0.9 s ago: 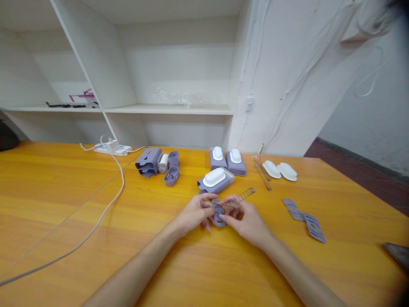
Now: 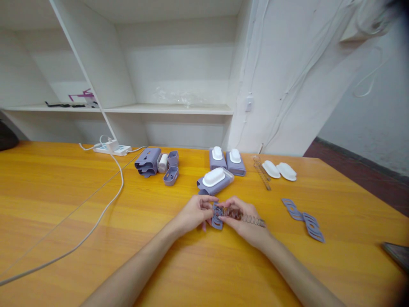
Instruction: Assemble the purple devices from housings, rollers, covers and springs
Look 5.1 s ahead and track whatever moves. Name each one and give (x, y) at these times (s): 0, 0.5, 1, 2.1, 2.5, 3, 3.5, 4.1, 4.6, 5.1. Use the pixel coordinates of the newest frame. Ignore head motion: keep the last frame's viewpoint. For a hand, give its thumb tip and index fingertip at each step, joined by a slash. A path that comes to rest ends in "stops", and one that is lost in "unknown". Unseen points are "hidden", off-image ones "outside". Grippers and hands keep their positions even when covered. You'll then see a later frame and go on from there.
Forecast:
purple slotted plate: (217, 217) (217, 217) (219, 214) (219, 212) (219, 210) (218, 206) (217, 206) stops
long metal spring: (243, 217) (242, 223) (239, 212) (243, 208) (241, 205) (246, 200) (243, 196) (243, 198) (245, 203) (245, 201)
left hand: (219, 214)/(220, 201) (217, 217)/(220, 201) (218, 221)/(219, 198) (221, 214)/(219, 196) (222, 211)/(219, 196) (225, 216)/(219, 193) (223, 214)/(215, 196) (222, 212)/(211, 195) (219, 208)/(212, 190) (218, 206)/(213, 191)
right hand: (221, 216)/(223, 209) (222, 217)/(219, 209) (222, 214)/(219, 205) (223, 211)/(222, 204) (225, 211)/(223, 202) (228, 205)/(230, 196) (232, 200)/(231, 199) (230, 202)/(230, 200) (225, 206)/(226, 199) (227, 205)/(227, 201)

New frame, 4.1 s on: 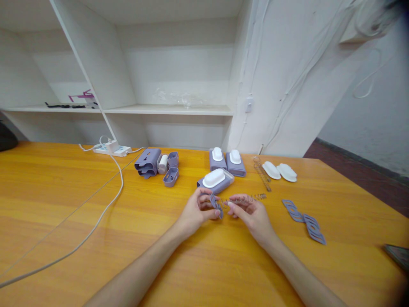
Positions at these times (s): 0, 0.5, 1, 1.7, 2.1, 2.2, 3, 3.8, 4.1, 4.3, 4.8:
purple slotted plate: (217, 206) (217, 205) (216, 205) (215, 205) (221, 205) (222, 203) (235, 195) (235, 195) (235, 196) (234, 198) (240, 188)
long metal spring: (243, 200) (245, 204) (246, 203) (236, 189) (229, 180) (228, 178) (238, 172) (235, 170) (228, 174) (215, 181) (221, 190)
left hand: (222, 214)/(211, 196) (220, 209)/(212, 192) (218, 208)/(213, 192) (219, 211)/(211, 196) (219, 208)/(212, 198) (219, 205)/(216, 197) (218, 202)/(215, 198) (182, 184)/(177, 176) (186, 184)/(181, 172) (200, 192)/(193, 172) (203, 195)/(207, 189)
right hand: (230, 204)/(230, 201) (226, 207)/(226, 200) (227, 206)/(228, 202) (220, 215)/(223, 195) (224, 209)/(226, 195) (227, 206)/(229, 192) (235, 197)/(235, 191) (235, 197)/(235, 192) (235, 198)/(235, 191) (235, 199)/(234, 191) (246, 194)/(239, 188)

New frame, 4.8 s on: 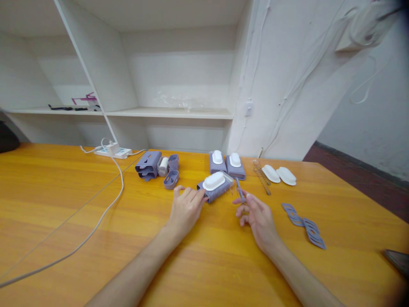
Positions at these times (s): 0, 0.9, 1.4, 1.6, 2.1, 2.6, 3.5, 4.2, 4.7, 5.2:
purple slotted plate: (240, 191) (283, 211) (286, 209) (286, 209) (287, 209) (274, 211) (272, 206) stops
long metal spring: (221, 193) (254, 205) (257, 203) (257, 203) (258, 204) (249, 211) stops
purple end cap: (171, 179) (173, 178) (180, 183) (181, 185) (218, 201) (218, 211) stops
left hand: (203, 198)/(207, 192) (186, 188)/(180, 179) (185, 186)/(178, 183) (184, 189)/(176, 177) (217, 211)/(213, 192) (217, 205)/(217, 194) (212, 194)/(214, 202) (216, 201)/(218, 197) (217, 203)/(217, 195) (219, 203)/(217, 195)
right hand: (246, 198)/(238, 192) (238, 201)/(235, 200) (241, 198)/(239, 198) (242, 199)/(240, 196) (243, 198)/(242, 197) (229, 207)/(230, 203) (231, 206)/(230, 205) (228, 211)/(226, 209) stops

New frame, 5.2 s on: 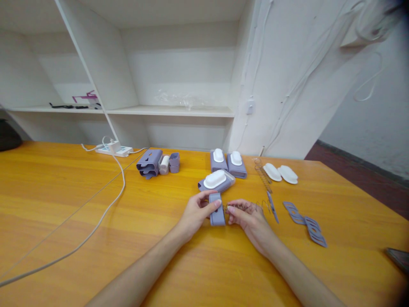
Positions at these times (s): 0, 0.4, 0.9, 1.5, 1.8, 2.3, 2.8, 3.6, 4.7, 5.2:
purple slotted plate: (272, 206) (270, 210) (269, 210) (271, 206) (270, 211) (266, 210) (267, 202) (230, 179) (225, 159) (226, 158)
long metal spring: (248, 208) (247, 209) (247, 209) (248, 207) (247, 209) (246, 209) (245, 202) (226, 195) (232, 178) (233, 179)
purple end cap: (217, 210) (216, 210) (219, 211) (220, 210) (219, 210) (221, 212) (219, 208) (221, 213) (241, 197) (242, 198)
left hand: (220, 201)/(218, 193) (218, 200)/(217, 193) (220, 204)/(216, 195) (224, 206)/(217, 194) (221, 204)/(215, 195) (226, 210)/(217, 198) (218, 200)/(210, 194) (223, 223)/(219, 203) (212, 206)/(214, 187) (217, 207)/(213, 184)
right hand: (230, 208)/(229, 206) (227, 211)/(226, 208) (225, 208)/(225, 211) (228, 205)/(229, 215) (225, 208)/(225, 209) (223, 209)/(226, 214) (227, 206)/(226, 199) (233, 205)/(228, 201) (241, 197)/(244, 194) (242, 197)/(244, 193)

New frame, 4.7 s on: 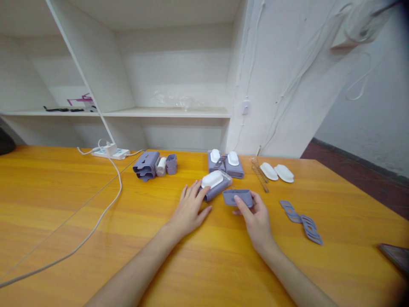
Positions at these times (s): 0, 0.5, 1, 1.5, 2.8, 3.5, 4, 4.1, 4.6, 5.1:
purple slotted plate: (221, 159) (222, 159) (224, 159) (223, 163) (221, 180) (216, 184) (211, 194) (211, 193) (211, 191) (211, 189)
long metal spring: (229, 178) (229, 179) (231, 179) (236, 180) (234, 189) (233, 191) (228, 196) stops
purple end cap: (238, 198) (238, 198) (239, 198) (247, 197) (250, 201) (254, 200) (249, 201) stops
purple housing with white brush: (214, 184) (213, 189) (214, 195) (219, 199) (184, 197) (182, 193) (188, 195) (188, 195) (187, 193) (187, 191)
left hand: (209, 207)/(211, 188) (214, 208)/(209, 185) (221, 219)/(211, 190) (220, 221)/(220, 193) (213, 210)/(198, 191) (202, 209)/(198, 184) (209, 211)/(201, 188) (209, 210)/(201, 187) (208, 207)/(198, 186) (208, 205)/(197, 184)
right hand: (237, 198)/(240, 194) (238, 197)/(240, 193) (241, 196)/(242, 193) (250, 194)/(248, 193) (258, 192)/(256, 194) (262, 191)/(257, 187) (256, 191)/(250, 188) (256, 191)/(250, 188) (259, 191)/(252, 196) (257, 190)/(250, 195)

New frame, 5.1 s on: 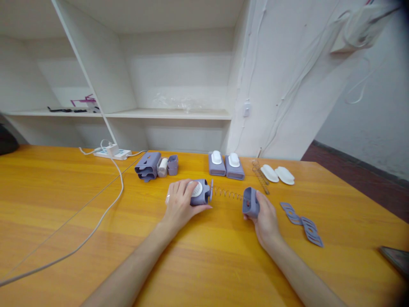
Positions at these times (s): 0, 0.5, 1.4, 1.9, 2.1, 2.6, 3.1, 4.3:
long metal spring: (228, 194) (227, 198) (229, 194) (228, 197) (227, 198) (227, 200) (228, 203) hidden
purple end cap: (251, 202) (250, 204) (250, 204) (251, 205) (251, 204) (248, 206) (248, 206) (236, 207)
purple housing with white brush: (189, 192) (188, 193) (190, 197) (189, 195) (189, 195) (190, 195) (194, 197) (207, 206)
left hand: (209, 206)/(198, 185) (208, 206)/(199, 186) (211, 212)/(205, 191) (209, 207)/(201, 187) (209, 210)/(202, 189) (210, 209)/(203, 189) (212, 218)/(208, 194) (215, 228)/(211, 190)
right hand: (257, 192)/(251, 197) (257, 193)/(250, 194) (255, 193)/(249, 192) (257, 193)/(249, 191) (256, 193)/(248, 190) (252, 194)/(245, 188) (252, 193)/(245, 188) (234, 201)/(235, 190)

